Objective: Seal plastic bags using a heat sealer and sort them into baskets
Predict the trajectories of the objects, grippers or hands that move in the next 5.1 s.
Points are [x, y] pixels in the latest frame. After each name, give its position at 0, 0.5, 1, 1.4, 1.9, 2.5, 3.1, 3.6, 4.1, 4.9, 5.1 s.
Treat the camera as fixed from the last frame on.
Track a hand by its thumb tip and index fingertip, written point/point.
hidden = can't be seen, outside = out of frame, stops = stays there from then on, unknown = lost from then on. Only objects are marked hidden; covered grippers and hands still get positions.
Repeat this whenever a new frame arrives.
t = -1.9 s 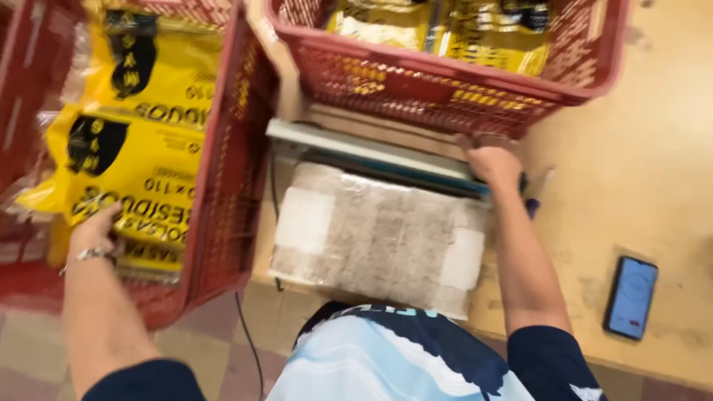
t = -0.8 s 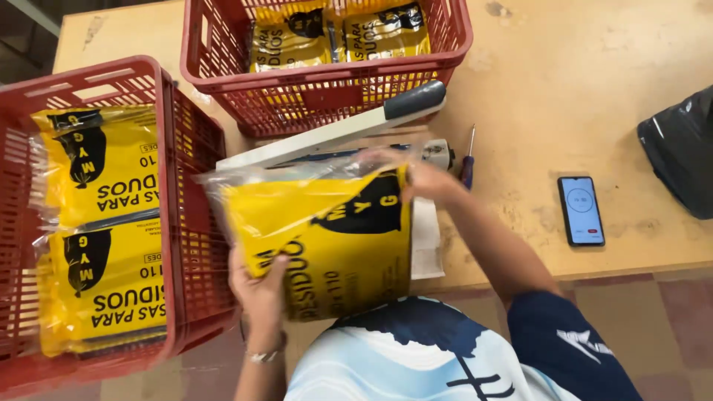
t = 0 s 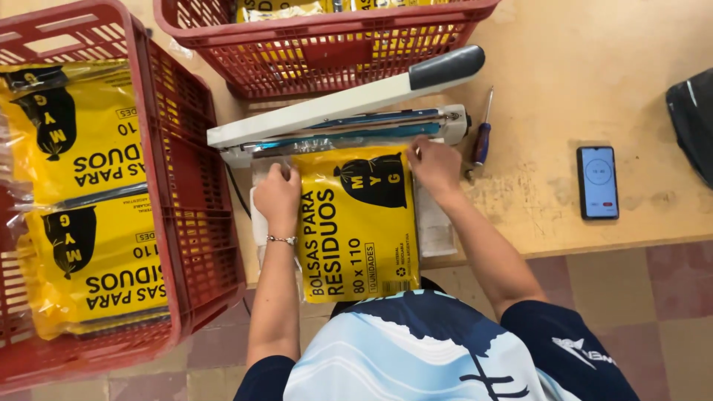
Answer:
heat sealer with lever arm: [343, 108] [343, 108] [352, 121] [336, 125] [338, 131] [343, 126] [336, 125] [340, 110] [333, 108] stops
yellow pack of trash bags: [356, 221] [355, 217] [368, 218] [361, 216] [354, 214] [360, 210] [344, 211] [341, 211] [340, 208] [348, 215] [349, 214]
left hand: [293, 171]/[285, 178] [287, 153]/[283, 154] [329, 142]/[311, 131] [353, 173]/[332, 156] [349, 178]/[333, 162] [352, 179]/[337, 162] [322, 198]/[289, 186] [317, 193]/[282, 186] [319, 192]/[283, 183] [284, 167]/[279, 166] [283, 161]/[282, 162]
right hand: [405, 148]/[412, 151] [415, 130]/[420, 131] [403, 77]/[429, 91] [403, 91]/[404, 103] [403, 90]/[403, 99] [415, 83]/[417, 98] [406, 81]/[415, 104] [416, 91]/[429, 62] [568, 171]/[622, 162] [462, 146]/[469, 137] [393, 141]/[397, 139]

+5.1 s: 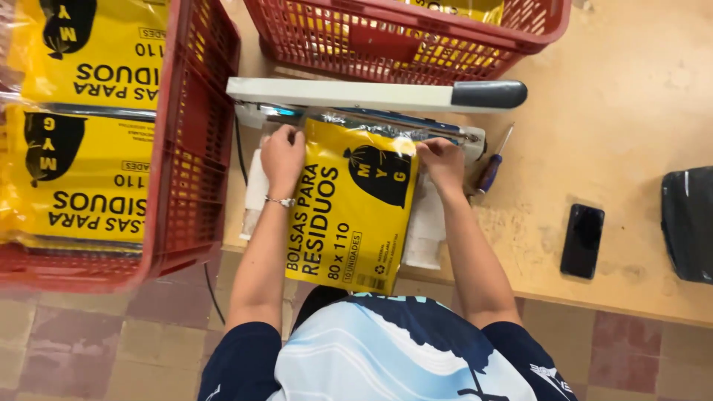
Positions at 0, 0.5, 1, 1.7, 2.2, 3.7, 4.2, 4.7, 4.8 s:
heat sealer with lever arm: [371, 97] [371, 97] [371, 97] [359, 112] [356, 112] [360, 112] [362, 113] [370, 96] [370, 96]
left hand: [302, 134]/[300, 135] [301, 123]/[293, 125] [301, 121]/[292, 123] [304, 123]/[292, 123] [316, 141]/[295, 137] [320, 145]/[298, 136] [323, 146]/[296, 136] [320, 157]/[303, 146] [310, 169]/[300, 157]
right hand: [415, 146]/[418, 145] [421, 137]/[428, 137] [401, 109]/[404, 114] [378, 102]/[391, 115] [362, 105]/[388, 113] [365, 103]/[390, 107] [364, 104]/[389, 107] [399, 128]/[402, 124] [397, 168]/[415, 151]

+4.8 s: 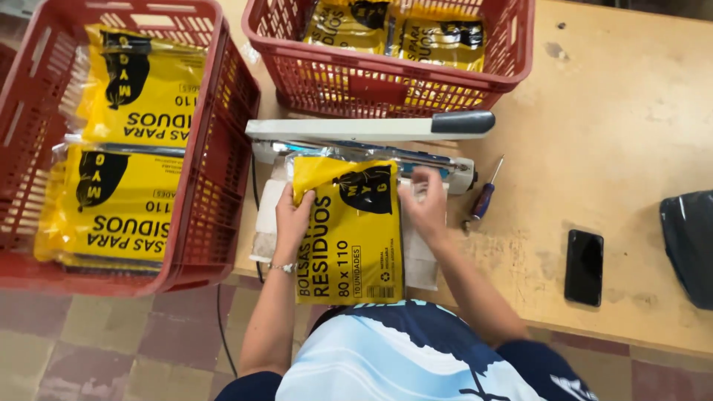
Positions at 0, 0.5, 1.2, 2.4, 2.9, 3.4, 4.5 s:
heat sealer with lever arm: [368, 130] [368, 130] [368, 130] [368, 130] [368, 130] [368, 130] [324, 128]
yellow pack of trash bags: [348, 228] [368, 66] [336, 34] stops
yellow pack of trash bags: [143, 89] [143, 89] [150, 87] [323, 227] [350, 233] [350, 226] [352, 227]
left hand: [313, 194]/[306, 184] [170, 210]/[135, 196] [134, 125]/[129, 135] [260, 208]/[249, 205] [306, 160]/[306, 163] [305, 157]/[298, 157] [304, 157]/[297, 160]
right hand: [391, 191]/[407, 177] [399, 98]/[427, 81] outside [365, 208]/[373, 194] [401, 178]/[407, 178] [411, 163]/[416, 161] [369, 128]/[386, 138]

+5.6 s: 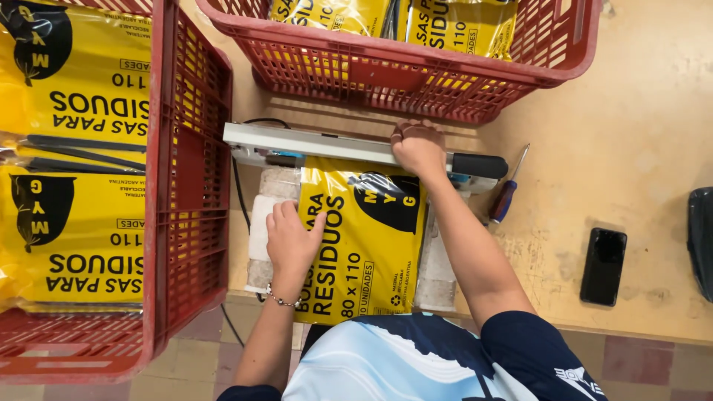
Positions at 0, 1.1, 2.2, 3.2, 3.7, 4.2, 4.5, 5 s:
heat sealer with lever arm: [365, 151] [366, 152] [378, 138] stops
yellow pack of trash bags: [359, 239] [360, 235] [362, 224] [440, 12] stops
yellow pack of trash bags: [76, 72] [76, 72] [76, 72] [76, 72] [65, 64] outside hidden [352, 255]
left hand: [323, 213]/[297, 209] [324, 215]/[297, 208] [246, 234]/[248, 232] [92, 163]/[94, 173] [78, 106]/[80, 126] outside outside [289, 236]/[287, 239]
right hand: [394, 135]/[397, 132] [392, 133]/[397, 134] [409, 248]/[412, 243] unknown

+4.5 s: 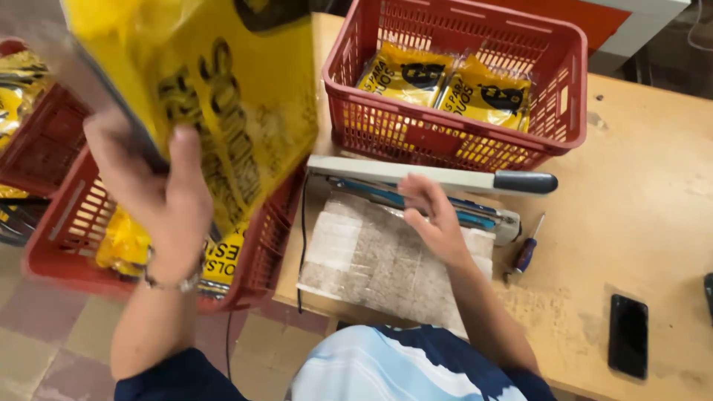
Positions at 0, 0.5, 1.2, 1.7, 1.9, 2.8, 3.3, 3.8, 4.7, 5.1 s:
heat sealer with lever arm: [429, 178] [429, 178] [429, 178] [429, 178] [429, 178] [426, 180] [412, 195] stops
yellow pack of trash bags: [206, 95] [403, 253] [395, 268] [397, 268] [398, 268] [395, 270] [396, 272] [398, 263] stops
left hand: [183, 129]/[160, 131] [360, 228]/[359, 230] [359, 200]/[352, 202] [361, 195]/[355, 198] [361, 195]/[356, 198] [357, 190]/[356, 197] [359, 195]/[353, 194] [373, 227]/[352, 216] [377, 226]/[356, 218] [378, 229]/[358, 219]
right hand: [409, 212]/[411, 180] [436, 257]/[449, 240] [456, 218]/[459, 219] [460, 214]/[470, 210] [468, 215]/[476, 212] [438, 156]/[448, 164] [436, 177]/[444, 183] [438, 178]/[443, 188] stops

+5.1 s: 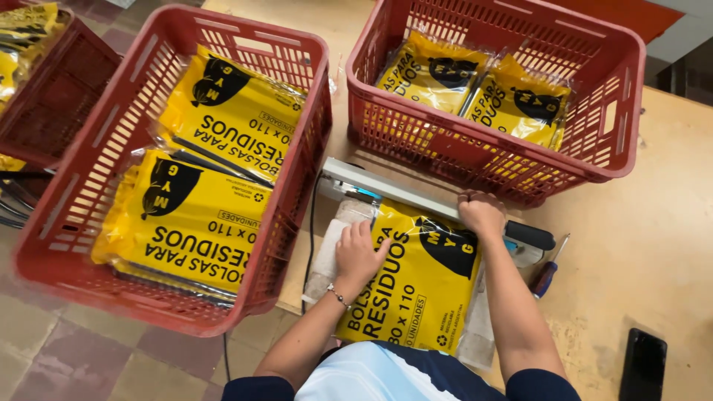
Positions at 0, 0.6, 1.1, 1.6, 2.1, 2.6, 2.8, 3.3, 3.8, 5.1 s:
heat sealer with lever arm: [435, 205] [454, 201] stops
yellow pack of trash bags: [412, 276] [410, 280] [402, 278] [527, 125] [428, 68] [428, 68] [428, 68] [428, 68] [428, 68] hidden
yellow pack of trash bags: [187, 223] [187, 223] [187, 223] [187, 223] [187, 223] [187, 223] [195, 237] [57, 271] [345, 382] [419, 276]
left hand: [392, 241]/[370, 228] [387, 243]/[368, 225] [368, 266]/[365, 261] [340, 282]/[328, 265] [220, 225]/[219, 217] [202, 178]/[209, 177] [188, 178]/[197, 176] [168, 192]/[170, 196] outside [372, 201]/[366, 203]
right hand: [463, 195]/[467, 203] [480, 216]/[477, 206] [437, 315]/[447, 305] [612, 143]/[638, 127] [526, 36]/[551, 20] [421, 217]/[420, 195] [366, 230]/[364, 210] [215, 250]/[219, 181] [406, 323]/[415, 292] [484, 237]/[488, 239]

